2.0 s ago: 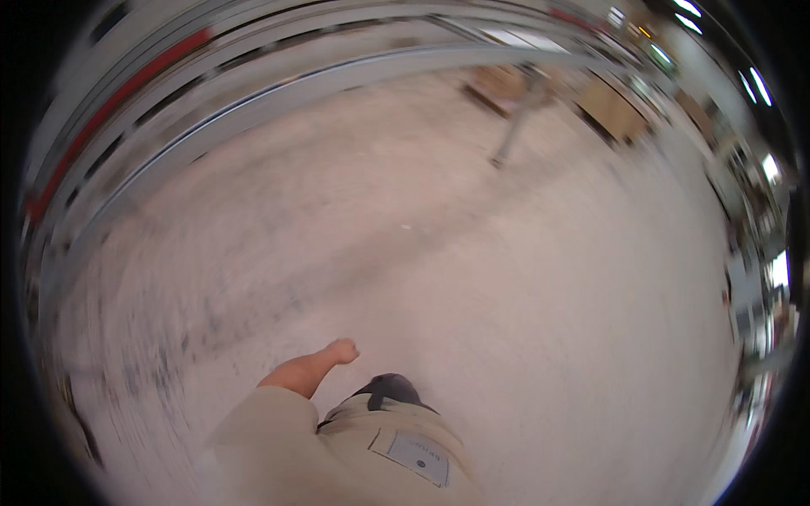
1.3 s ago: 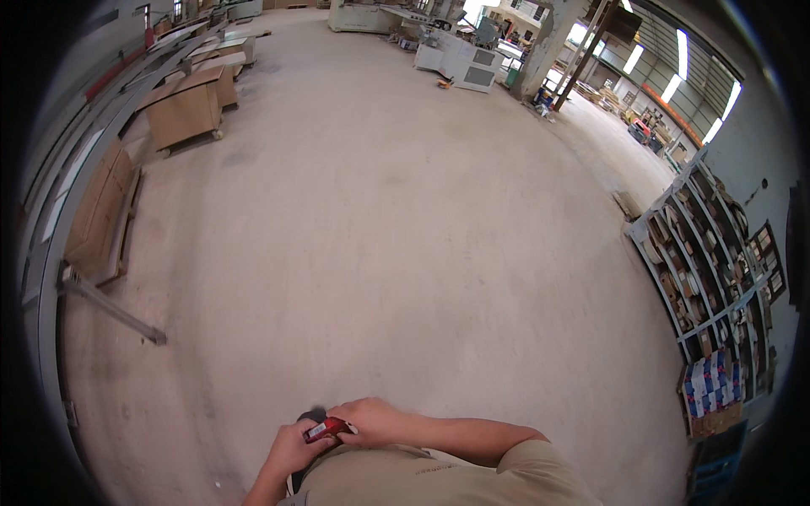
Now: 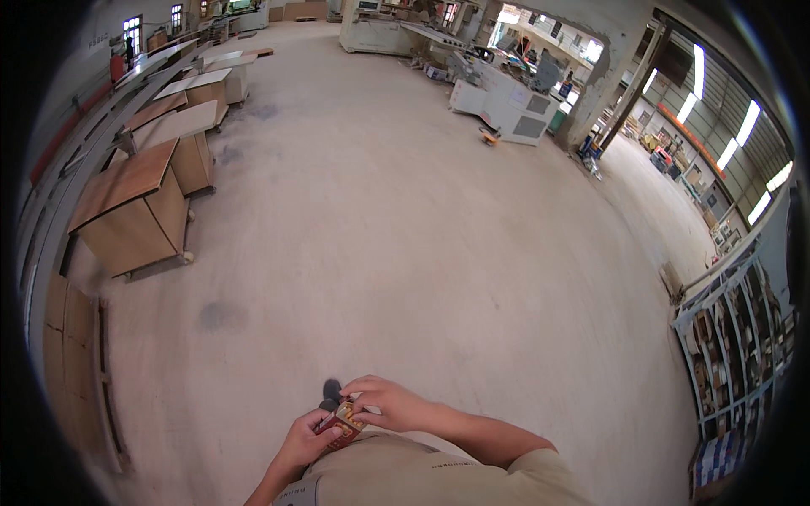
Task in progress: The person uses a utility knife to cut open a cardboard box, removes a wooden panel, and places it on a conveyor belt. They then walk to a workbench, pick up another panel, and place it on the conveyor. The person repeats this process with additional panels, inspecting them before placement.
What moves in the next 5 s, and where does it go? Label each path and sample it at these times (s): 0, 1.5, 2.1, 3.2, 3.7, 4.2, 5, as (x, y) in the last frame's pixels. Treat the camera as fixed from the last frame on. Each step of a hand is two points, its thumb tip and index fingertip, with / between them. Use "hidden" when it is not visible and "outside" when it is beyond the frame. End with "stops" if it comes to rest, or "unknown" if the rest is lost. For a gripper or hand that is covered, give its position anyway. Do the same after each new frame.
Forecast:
red cigarette pack: (340, 426) (291, 79) (294, 59) (291, 38) (293, 28) (295, 24) hidden
white cigarette: hidden (313, 19) (276, 40) stops
left hand: (340, 428)/(338, 424) (292, 79)/(293, 77) (294, 59)/(294, 59) (292, 36)/(294, 39) (294, 26)/(295, 29) (297, 24)/(297, 25) (287, 9)/(286, 7)
right hand: (357, 417)/(359, 411) (309, 17)/(310, 19) (314, 24)/(314, 23) (302, 58)/(301, 60) (304, 47)/(304, 49) (308, 30)/(307, 30) (298, 29)/(297, 32)

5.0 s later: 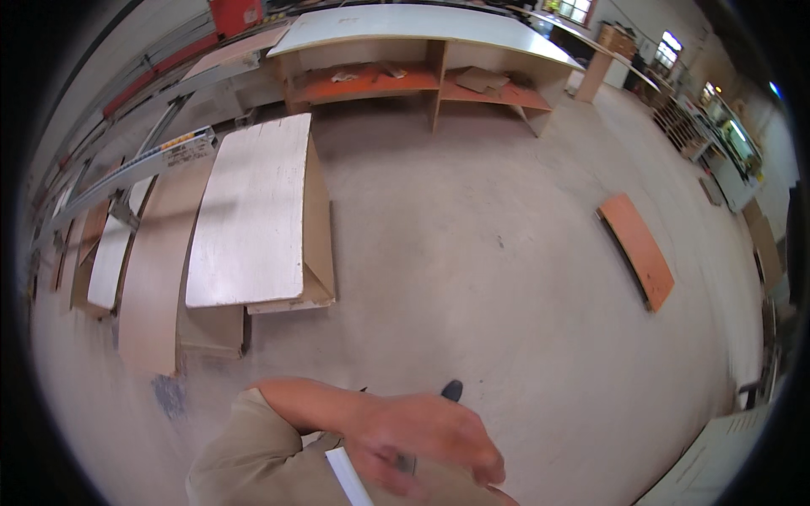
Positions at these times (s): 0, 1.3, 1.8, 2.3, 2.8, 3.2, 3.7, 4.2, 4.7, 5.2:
small lighter: hidden (515, 159) (424, 66) hidden hidden hidden hidden (448, 98) (436, 107) hidden
left hand: (427, 492)/(499, 464) (450, 108)/(447, 113) (425, 64)/(419, 67) outside outside outside outside outside outside (321, 13)/(318, 12)
right hand: (478, 477)/(471, 468) (507, 158)/(507, 162) (428, 64)/(425, 66) (397, 14)/(398, 18) (397, 11)/(397, 11) (396, 8)/(403, 9) (397, 9)/(398, 8) (444, 99)/(446, 102) (432, 108)/(428, 108) (399, 97)/(397, 100)

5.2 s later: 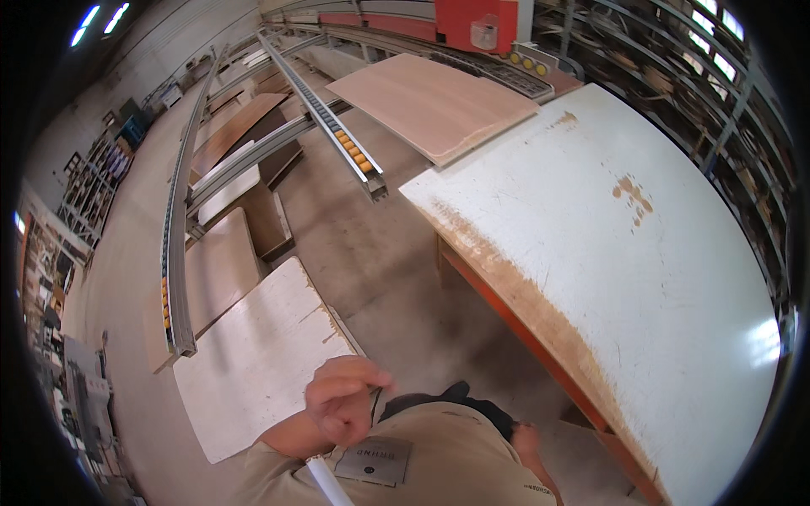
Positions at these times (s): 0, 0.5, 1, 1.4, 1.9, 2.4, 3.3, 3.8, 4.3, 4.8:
left hand: (333, 413)/(353, 377) (317, 213)/(322, 205) (271, 120)/(315, 96) (269, 95)/(305, 73) unknown
right hand: (513, 433)/(512, 429) (529, 412)/(527, 412) (523, 327)/(523, 317) (517, 289)/(519, 286) (530, 278)/(527, 275) (526, 270)/(523, 263) (552, 214)/(547, 212) (558, 183)/(555, 180) (562, 108)/(578, 98) (553, 114)/(558, 91)

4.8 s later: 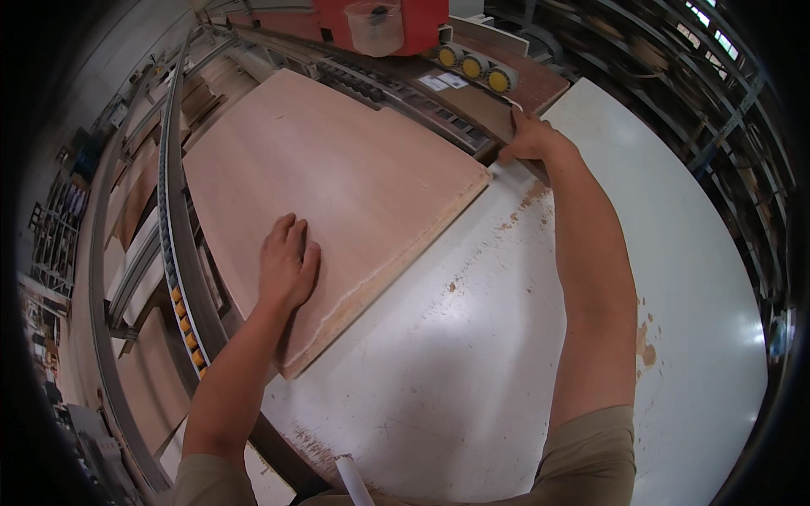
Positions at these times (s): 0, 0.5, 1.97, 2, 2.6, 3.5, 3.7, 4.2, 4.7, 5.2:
pair of narrow brown boards: (466, 101) (566, 230) outside outside hidden hidden hidden outside outside outside
clear tape strip: hidden hidden outside outside hidden outside outside outside (481, 504) outside
left hand: (312, 245)/(299, 223) (317, 241)/(305, 221) outside unknown
right hand: (504, 160)/(519, 109) (609, 345)/(633, 280) outside outside unknown

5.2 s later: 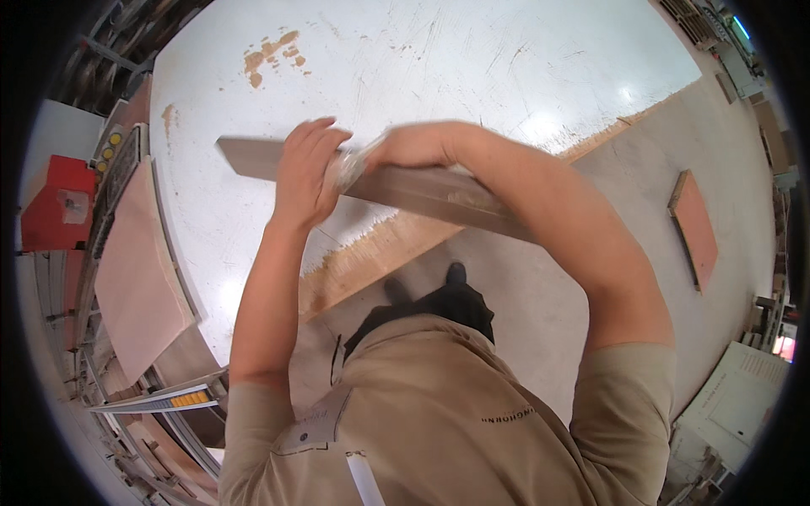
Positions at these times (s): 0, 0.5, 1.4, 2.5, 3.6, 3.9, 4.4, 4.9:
pair of narrow brown boards: (377, 181) (396, 175) (405, 176) (407, 186) (408, 189) (431, 185) stops
clear tape strip: (352, 166) (389, 134) (450, 136) (428, 139) (415, 127) (457, 236) (502, 305) (479, 341)
clear tape strip: (466, 199) (476, 206) (513, 209) (578, 251) (439, 288) (526, 295) (569, 325) (498, 348)
left hand: (350, 164)/(346, 133) (375, 143)/(378, 126) (439, 145)/(431, 136) (417, 144)/(418, 115) (417, 127)/(408, 106) (465, 243)/(479, 206) (495, 300)/(494, 296) (493, 335)/(504, 313)
right hand: (362, 176)/(373, 182) (475, 194)/(467, 188) (530, 215)/(530, 207) (637, 267)/(639, 270) (463, 275)/(464, 275) (558, 313)/(555, 315) (566, 345)/(590, 309) (497, 336)/(493, 339)

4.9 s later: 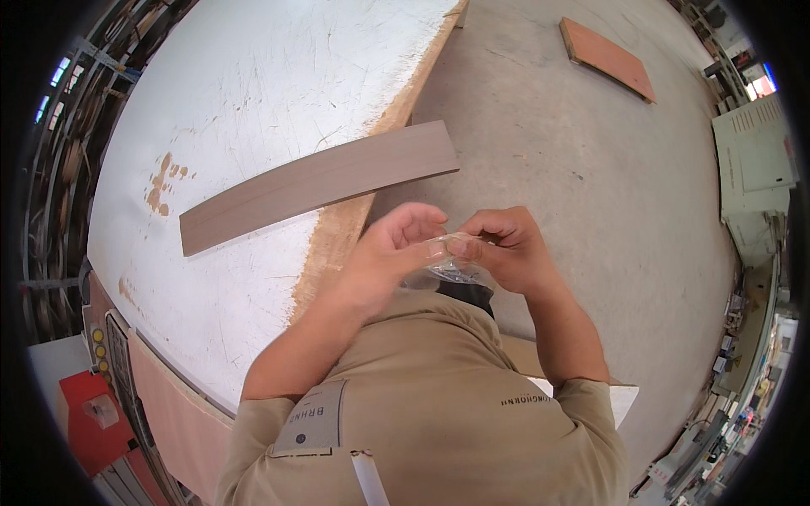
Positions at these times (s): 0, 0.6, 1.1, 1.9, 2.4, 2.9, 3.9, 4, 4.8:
pair of narrow brown boards: (316, 181) (316, 181) (316, 181) (316, 181) (316, 181) (314, 184) (373, 179) (383, 173) (650, 304)
clear tape strip: (443, 259) (467, 180) (511, 104) (456, 51) (464, 34) (460, 25) stops
clear tape strip: (466, 253) (513, 220) (538, 137) (450, 66) (464, 34) (460, 25) stops
left hand: (445, 243)/(443, 221) (435, 213)/(428, 184) (491, 93)/(489, 90) (444, 62)/(431, 43) (338, 215)/(325, 209) (384, 183)/(385, 179) (437, 152)/(424, 116) (455, 139)/(437, 113) (681, 271)/(653, 304)
right hand: (452, 243)/(455, 249) (506, 173)/(503, 182) (528, 87)/(513, 82) (466, 41)/(463, 39) (468, 16)/(457, 17) (412, 143)/(385, 118) (484, 124)/(438, 109) (495, 119)/(442, 108) (636, 166)/(622, 175)

